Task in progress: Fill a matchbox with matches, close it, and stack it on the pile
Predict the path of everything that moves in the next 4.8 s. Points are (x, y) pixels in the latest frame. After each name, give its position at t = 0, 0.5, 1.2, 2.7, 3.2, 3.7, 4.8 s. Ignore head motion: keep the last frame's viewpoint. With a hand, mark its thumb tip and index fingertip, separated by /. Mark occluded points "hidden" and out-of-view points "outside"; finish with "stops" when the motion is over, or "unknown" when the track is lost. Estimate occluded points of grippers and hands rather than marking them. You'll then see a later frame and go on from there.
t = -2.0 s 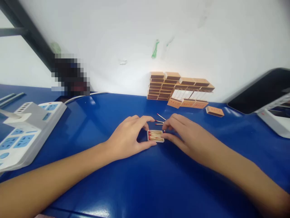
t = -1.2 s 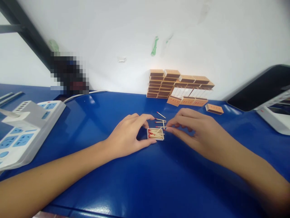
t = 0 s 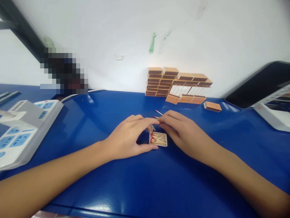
matchbox inner tray with matches: (158, 139) (157, 140) (158, 139) (154, 128) (153, 128) (152, 131) (155, 133)
red-tipped wooden match: (161, 122) (161, 122) (161, 122) (161, 122) (170, 127) hidden hidden
red-tipped wooden match: (154, 128) (157, 130) hidden (164, 128) (164, 128) (164, 128) hidden
left hand: (157, 147)/(159, 124) (157, 148)/(159, 126) (157, 146)/(159, 124) (153, 135)/(152, 115) (154, 135)/(151, 124) (154, 138)/(154, 119) (154, 139)/(156, 120)
right hand: (163, 125)/(156, 126) (160, 127)/(160, 130) (162, 122)/(163, 127) (171, 118)/(169, 121) (172, 123)/(175, 128) (156, 128)/(155, 130) (169, 116)/(162, 116)

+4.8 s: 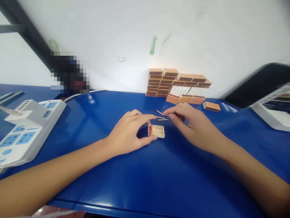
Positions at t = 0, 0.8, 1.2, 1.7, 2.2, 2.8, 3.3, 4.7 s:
right hand: (170, 114)/(163, 115) (165, 115)/(165, 117) (163, 118)/(164, 122) (163, 121)/(163, 124) (157, 128)/(158, 129) (159, 128)/(159, 129) (164, 113)/(166, 117) (204, 113)/(204, 117)

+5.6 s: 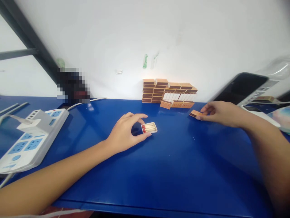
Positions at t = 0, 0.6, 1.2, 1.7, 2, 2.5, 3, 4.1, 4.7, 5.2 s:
orange matchbox sleeve: (197, 114) (164, 126) (164, 126) (164, 128) (162, 121) (149, 131) (152, 120) (150, 75) (152, 75) (152, 76)
left hand: (148, 133)/(148, 117) (149, 134)/(148, 118) (149, 134)/(148, 118) (150, 138)/(149, 124) (151, 134)/(145, 118) (153, 154)/(147, 115) (150, 133)/(149, 109) (145, 80)/(140, 75) (151, 78)/(147, 75) (150, 81)/(147, 75)
right hand: (197, 116)/(203, 115) (167, 133)/(163, 124) (166, 133)/(162, 124) (166, 135)/(162, 125) (165, 126)/(159, 117) (151, 136)/(143, 118) (156, 132)/(154, 106) (177, 94)/(174, 93) (159, 88)/(159, 84) (161, 88)/(162, 80)

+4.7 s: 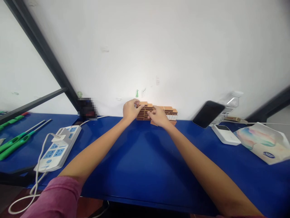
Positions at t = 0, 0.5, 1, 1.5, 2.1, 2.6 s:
left hand: (143, 105)/(140, 103) (142, 107)/(140, 103) (129, 127)/(129, 126) (128, 131)/(128, 130) (134, 136)/(133, 136) (129, 131)/(128, 134)
right hand: (148, 112)/(149, 109) (150, 112)/(152, 106) (155, 123)/(157, 123) (159, 122)/(159, 121) (160, 133)/(160, 135) (187, 121)/(190, 117)

